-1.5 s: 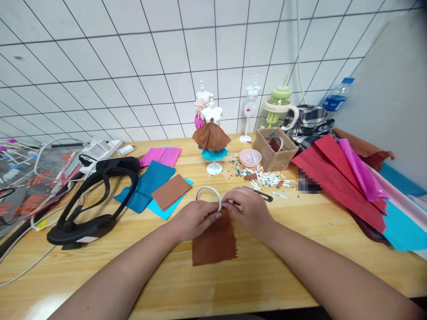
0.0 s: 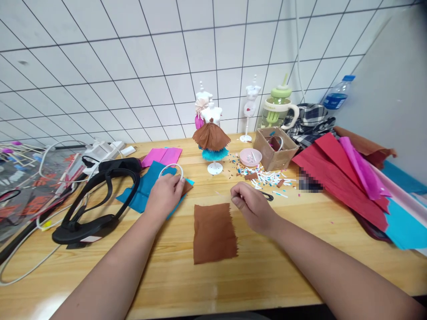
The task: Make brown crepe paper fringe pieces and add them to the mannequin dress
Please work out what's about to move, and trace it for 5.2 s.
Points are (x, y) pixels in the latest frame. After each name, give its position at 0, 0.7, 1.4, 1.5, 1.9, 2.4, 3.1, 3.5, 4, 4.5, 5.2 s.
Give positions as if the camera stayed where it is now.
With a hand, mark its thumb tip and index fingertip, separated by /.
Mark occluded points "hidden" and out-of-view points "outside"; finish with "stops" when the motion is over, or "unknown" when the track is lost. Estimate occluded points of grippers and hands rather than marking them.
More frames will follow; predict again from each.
white double-sided tape roll: (171, 175) (175, 186) stops
left hand: (185, 180)/(184, 184) (217, 203)/(217, 209) (221, 203)/(226, 205) (221, 203)/(225, 206) (221, 203)/(224, 209) (219, 206)/(222, 211) (220, 206)/(222, 211) (220, 206)/(221, 211) (219, 202)/(221, 206) (217, 201)/(219, 205) (219, 207)/(221, 210)
right hand: (235, 199)/(235, 203) (231, 201)/(234, 204) (228, 202)/(224, 201) (227, 203)/(224, 202) (226, 204)/(227, 206) (229, 205)/(229, 210) (227, 206)/(224, 207) (226, 206)/(225, 207) (223, 202)/(221, 202) (223, 206)/(218, 203) (224, 208)/(227, 211)

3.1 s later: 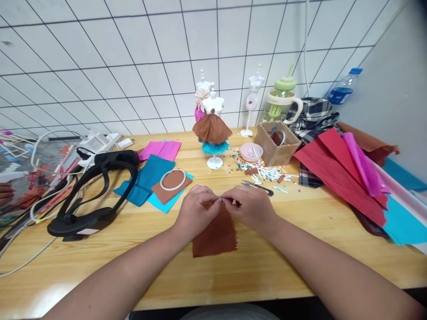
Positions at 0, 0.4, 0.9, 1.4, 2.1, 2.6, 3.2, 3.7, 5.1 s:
left hand: (219, 200)/(221, 205) (220, 200)/(220, 206) (219, 196)/(221, 201) (216, 196)/(218, 200) (219, 201)/(221, 204) (218, 202)/(220, 205) (217, 201)/(218, 202) (218, 202)/(221, 203) (213, 197)/(213, 201)
right hand: (227, 200)/(223, 202) (226, 200)/(224, 202) (223, 197)/(220, 197) (222, 200)/(217, 197) (223, 203)/(227, 205) (224, 200)/(223, 203) (223, 200)/(221, 197) (224, 198)/(223, 201) (249, 180)/(241, 167)

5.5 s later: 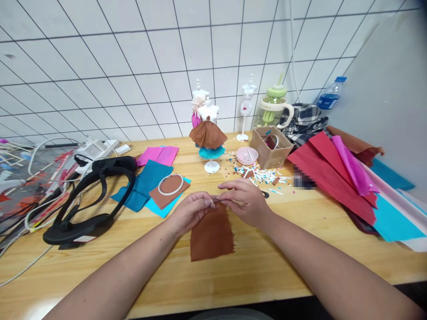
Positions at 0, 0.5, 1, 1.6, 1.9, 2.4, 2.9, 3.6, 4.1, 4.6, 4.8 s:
brown crepe paper piece: (211, 232) (208, 229) (203, 214) (204, 222) (201, 219) (213, 201) (218, 193) stops
left hand: (210, 201)/(211, 204) (216, 199)/(219, 200) (235, 232)/(232, 218) (225, 211)/(227, 206) (199, 194)/(200, 195) (209, 202)/(214, 196) (213, 213)/(216, 214) (213, 209)/(215, 210) (210, 209)/(214, 209) stops
right hand: (224, 199)/(218, 199) (233, 190)/(229, 191) (242, 189)/(239, 190) (240, 187)/(238, 187) (217, 230)/(212, 225) (221, 224)/(219, 221) (223, 211)/(225, 213) (225, 207)/(227, 210) stops

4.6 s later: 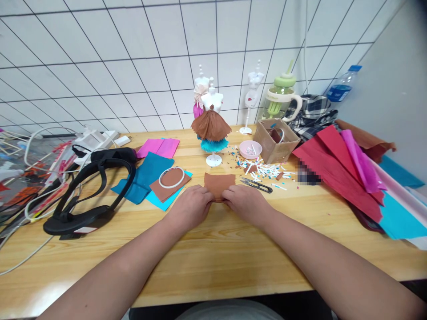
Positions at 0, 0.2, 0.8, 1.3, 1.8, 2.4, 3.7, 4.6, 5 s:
brown crepe paper piece: (220, 187) (219, 187) (218, 190) (218, 191) (219, 194) stops
left hand: (211, 201)/(213, 205) (212, 200)/(213, 203) (213, 199)/(214, 202) (213, 200)/(213, 203) (213, 200)/(213, 203) (212, 199)/(212, 201) (209, 197)/(210, 198) (218, 199)/(221, 194) (224, 194)/(222, 184)
right hand: (227, 199)/(228, 202) (227, 199)/(228, 203) (228, 199)/(229, 202) (227, 199)/(228, 202) (227, 198)/(229, 201) (228, 198)/(229, 199) (229, 196)/(229, 199) (224, 197)/(225, 201) (222, 188)/(223, 191)

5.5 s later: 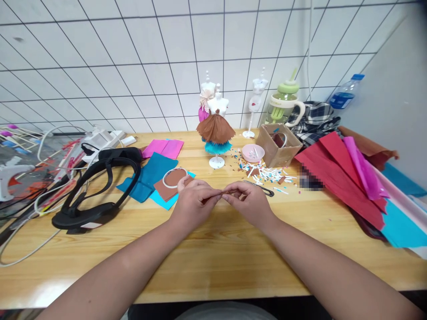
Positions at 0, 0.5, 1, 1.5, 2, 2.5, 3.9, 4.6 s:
brown crepe paper piece: (221, 193) (214, 197) (217, 194) (212, 193) (215, 192) (219, 195) (231, 218) (217, 199)
left hand: (219, 195)/(223, 194) (223, 199)/(222, 185) (217, 193)/(219, 194) (216, 193)/(218, 195) (222, 190)/(219, 196) (224, 193)/(222, 197) (222, 222)/(232, 226) (221, 198)/(222, 201)
right hand: (224, 197)/(222, 194) (226, 195)/(224, 194) (233, 188)/(230, 185) (243, 191)/(238, 188) (235, 185)/(234, 185) (228, 193)/(227, 195) (230, 215)/(229, 218) (225, 203)/(226, 205)

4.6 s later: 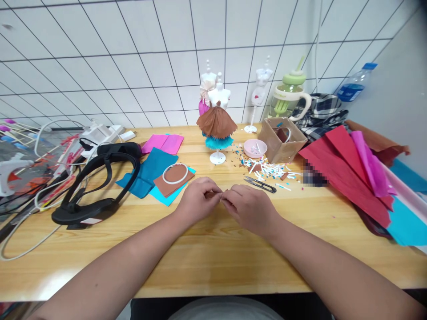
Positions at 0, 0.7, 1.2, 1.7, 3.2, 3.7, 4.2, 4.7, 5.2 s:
brown crepe paper piece: (218, 196) (216, 200) (216, 205) (218, 208) (223, 201) (222, 196) (228, 203) (224, 199) (229, 191)
left hand: (222, 194)/(223, 197) (224, 190)/(225, 190) (223, 187)/(227, 193) (227, 195)/(225, 195) (224, 194)/(222, 193) (215, 183)/(219, 189) (226, 202)/(221, 203) (226, 210)/(230, 200) (217, 187)/(227, 187)
right hand: (226, 200)/(227, 201) (229, 187)/(228, 188) (225, 189)/(224, 189) (225, 192)/(226, 190) (227, 188)/(230, 189) (232, 189)/(224, 178) (233, 183)/(231, 174) (232, 184)/(233, 187) (241, 175)/(241, 177)

